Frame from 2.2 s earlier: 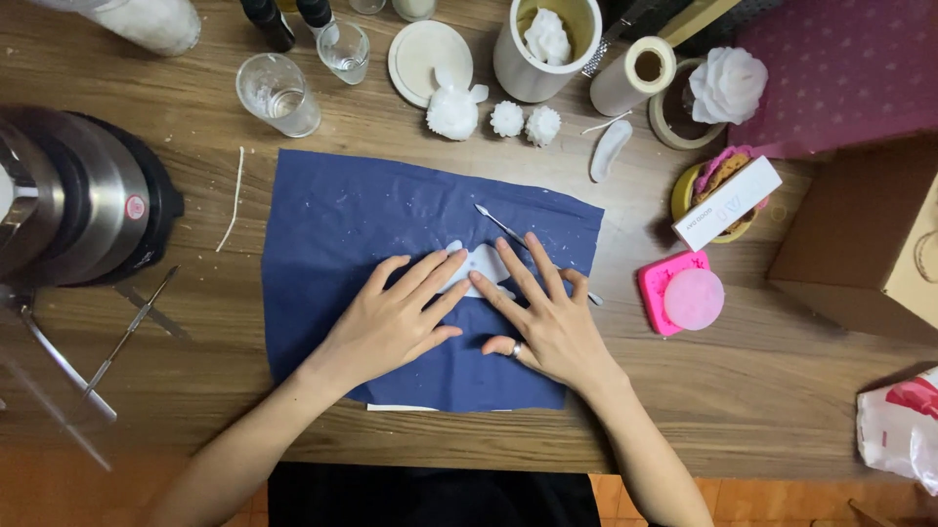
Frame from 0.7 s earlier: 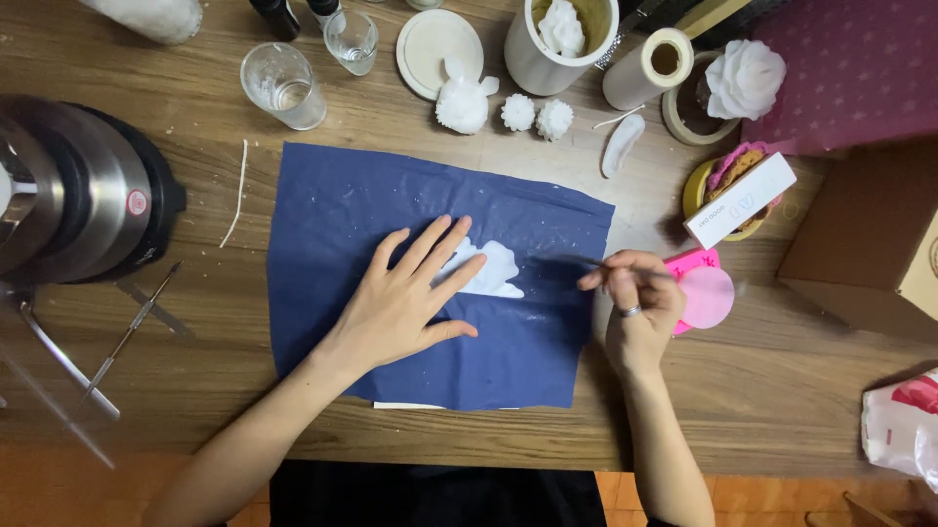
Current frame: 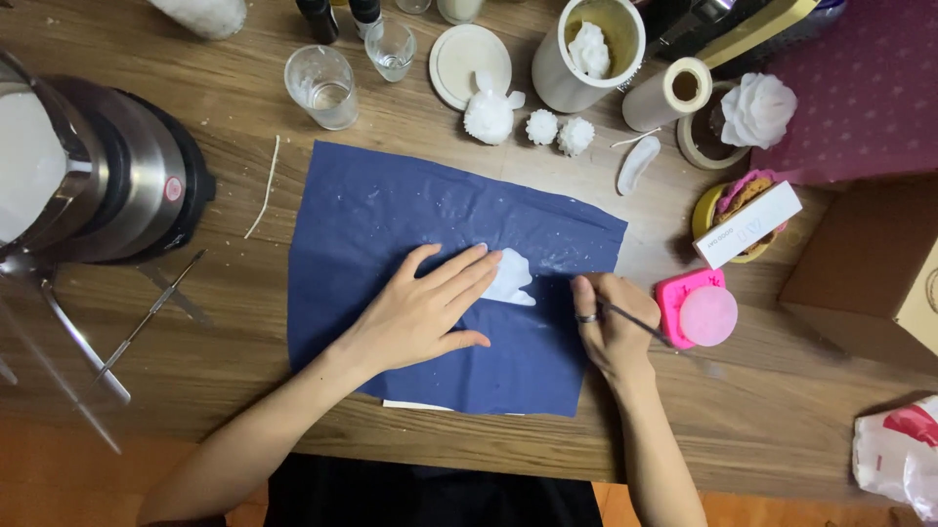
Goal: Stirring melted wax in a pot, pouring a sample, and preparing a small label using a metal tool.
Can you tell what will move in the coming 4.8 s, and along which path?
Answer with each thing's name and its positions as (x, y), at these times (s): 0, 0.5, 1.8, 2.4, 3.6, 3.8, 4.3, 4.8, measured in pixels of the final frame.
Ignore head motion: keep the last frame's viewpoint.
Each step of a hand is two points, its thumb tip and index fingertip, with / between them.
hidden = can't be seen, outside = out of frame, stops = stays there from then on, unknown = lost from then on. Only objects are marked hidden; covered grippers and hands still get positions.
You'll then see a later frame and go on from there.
metal sculpting tool: (623, 313) (620, 276) (589, 278) (578, 279) (595, 287) (602, 287) (604, 288) (603, 296)
left hand: (493, 344)/(499, 273) (492, 357)/(492, 292) (493, 377)/(503, 304) (492, 376)/(504, 299) (492, 374)/(506, 300) (492, 373)/(506, 299) (492, 369)/(506, 295) (497, 352)/(505, 274)
right hand: (581, 279)/(578, 291) (541, 253)/(531, 262) (510, 265)/(512, 266) (503, 265)/(507, 266) (524, 269)/(525, 275) (530, 268)/(531, 277) (534, 269)/(537, 277) (533, 274)/(539, 280)

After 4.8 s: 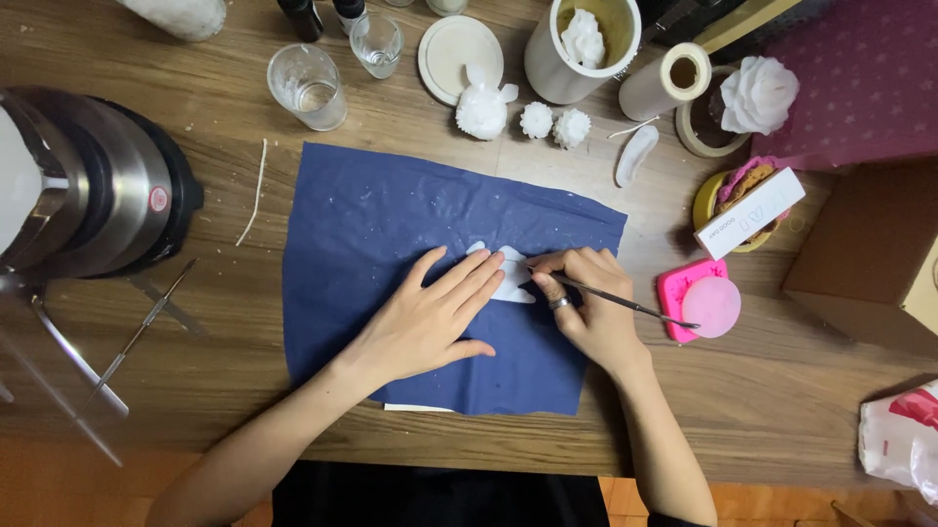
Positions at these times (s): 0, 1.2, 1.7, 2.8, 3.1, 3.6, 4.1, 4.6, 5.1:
metal sculpting tool: (604, 296) (577, 316) (571, 312) (556, 300) (554, 295) (558, 289) (559, 287) (564, 286) (580, 282)
left hand: (498, 353)/(504, 275) (503, 361)/(506, 283) (503, 359)/(503, 284) (454, 296)/(461, 270) stops
right hand: (531, 274)/(538, 279) (523, 279)/(530, 289) (517, 290)/(524, 304) (494, 265)/(493, 276) (493, 263)/(492, 274) (498, 265)/(494, 270) (495, 264)/(493, 271) (502, 263)/(500, 274) (516, 261)/(513, 272)

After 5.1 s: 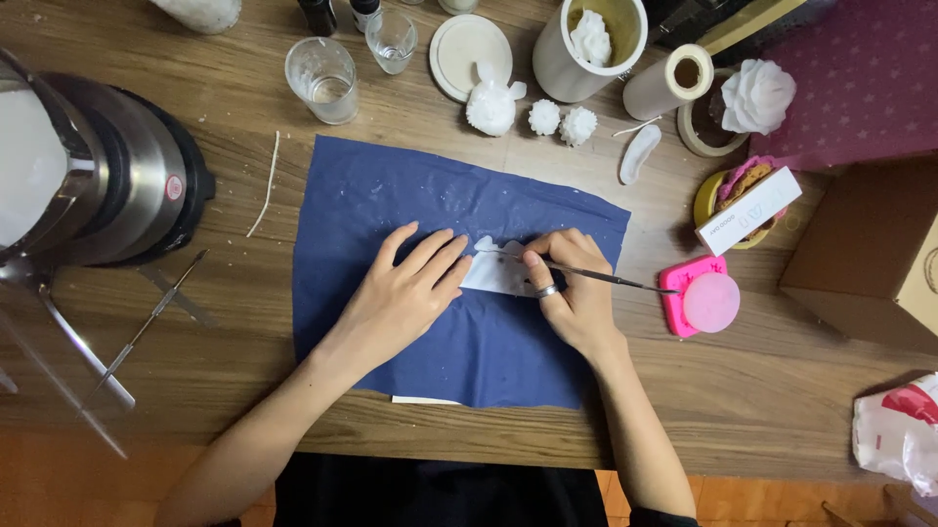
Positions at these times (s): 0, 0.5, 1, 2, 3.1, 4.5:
metal sculpting tool: (589, 274) (571, 282) (546, 303) (534, 313) (622, 389) (590, 374)
larger white wax trimming: hidden hidden hidden (517, 259) (517, 259) (537, 253)
left hand: (461, 287)/(468, 263) (461, 287)/(470, 263) (464, 282)/(471, 261) (459, 266)/(467, 246) (474, 294)/(483, 268) (535, 251)/(534, 253)
right hand: (527, 253)/(523, 265) (504, 260)/(501, 265) (495, 265)/(496, 272) (487, 281)/(494, 301) (588, 360)/(580, 346) (564, 337)/(562, 339)

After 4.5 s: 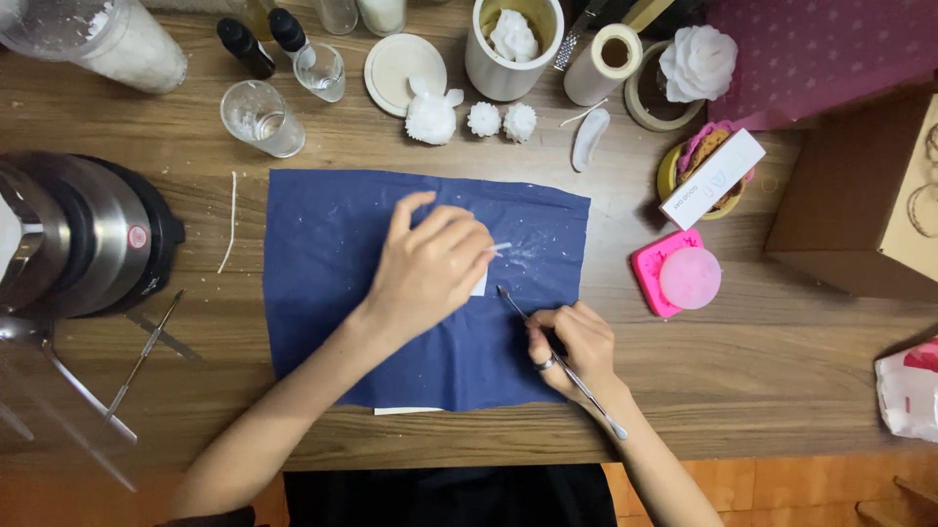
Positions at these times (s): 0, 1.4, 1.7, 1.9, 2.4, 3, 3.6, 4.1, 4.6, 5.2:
metal sculpting tool: (561, 363) (566, 371) (518, 386) (508, 375) (481, 371) (508, 377) (570, 285) (597, 293) (557, 253) (503, 376)
larger white wax trimming: (495, 249) outside hidden hidden hidden hidden hidden hidden hidden hidden
small white wax trimming: hidden (392, 301) (392, 301) (392, 301) (372, 295) (350, 287) hidden hidden hidden hidden
left hand: (487, 247)/(486, 249) outside (368, 312)/(374, 313) (409, 291)/(407, 303) (406, 293)/(405, 293) (372, 272)/(378, 277) (6, 273)/outside (461, 290)/(465, 237) (458, 287)/(458, 245) (419, 270)/(444, 246)
right hand: (531, 329)/(531, 331) (529, 340)/(527, 339) (491, 369)/(480, 360) (474, 393)/(470, 352) (453, 339)/(442, 343) (465, 361)/(459, 328) (547, 276)/(543, 265) (555, 269)/(548, 266) (541, 245)/(537, 238) (500, 366)/(497, 368)

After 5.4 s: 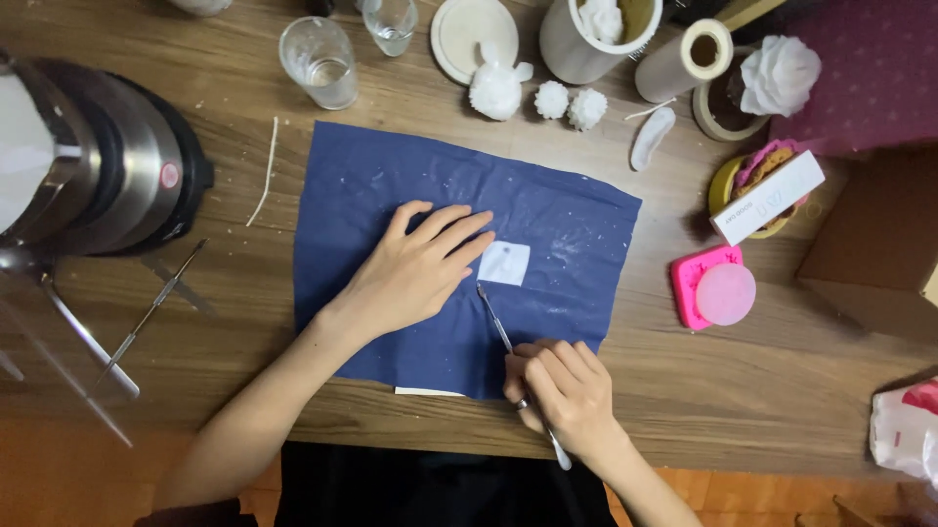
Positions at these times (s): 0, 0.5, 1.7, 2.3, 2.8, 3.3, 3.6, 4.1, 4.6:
metal sculpting tool: (523, 376) (511, 374) (615, 278) (598, 266) stops
white candle wick: (268, 174) (268, 174) (268, 174) (268, 174) (272, 239) (547, 268) (505, 269) (496, 244) (508, 231)
left hand: (467, 264)/(488, 236) (468, 268)/(487, 236) (482, 247)/(478, 259) (483, 260)/(487, 257) (492, 271)/(490, 262) (490, 277)/(487, 245) (493, 283)/(501, 234) (502, 280)/(503, 226) (506, 280)/(506, 213)
right hand: (524, 367)/(521, 373) (517, 363)/(512, 376) (611, 281)/(600, 270) (275, 194)/(268, 200) (263, 216)/(280, 222) (596, 271)/(564, 270) (541, 259)/(532, 272) (536, 254)/(523, 257) (532, 224)/(528, 223)

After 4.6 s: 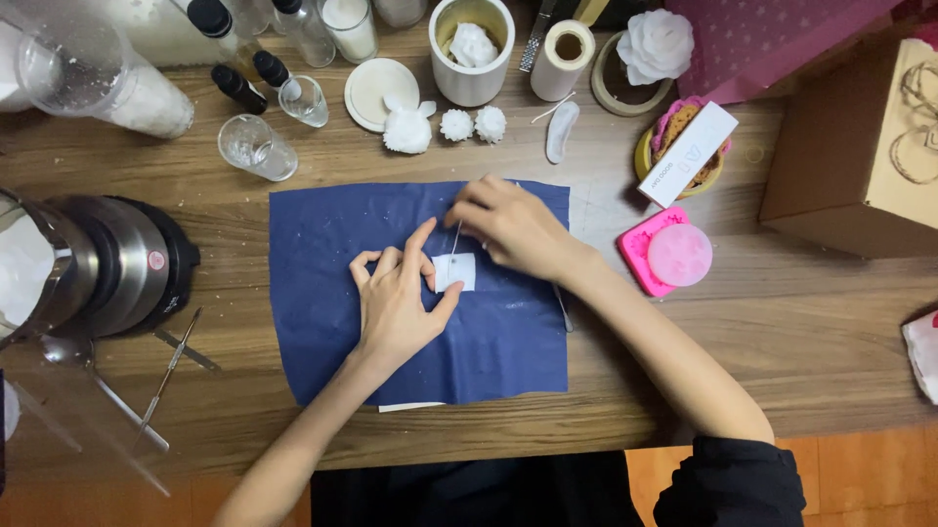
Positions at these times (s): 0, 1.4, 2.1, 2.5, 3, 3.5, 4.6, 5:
left hand: (455, 283)/(435, 224) (448, 272)/(438, 222) (445, 275)/(439, 214) (458, 289)/(456, 230) (441, 287)/(448, 280) (443, 292)/(452, 281) stops
right hand: (462, 228)/(456, 227) (463, 252)/(452, 252) (455, 250)/(444, 251) (464, 245)/(458, 250) (450, 260)/(456, 259) (457, 244)/(470, 238) (453, 259)/(466, 256) (460, 267)/(472, 262)

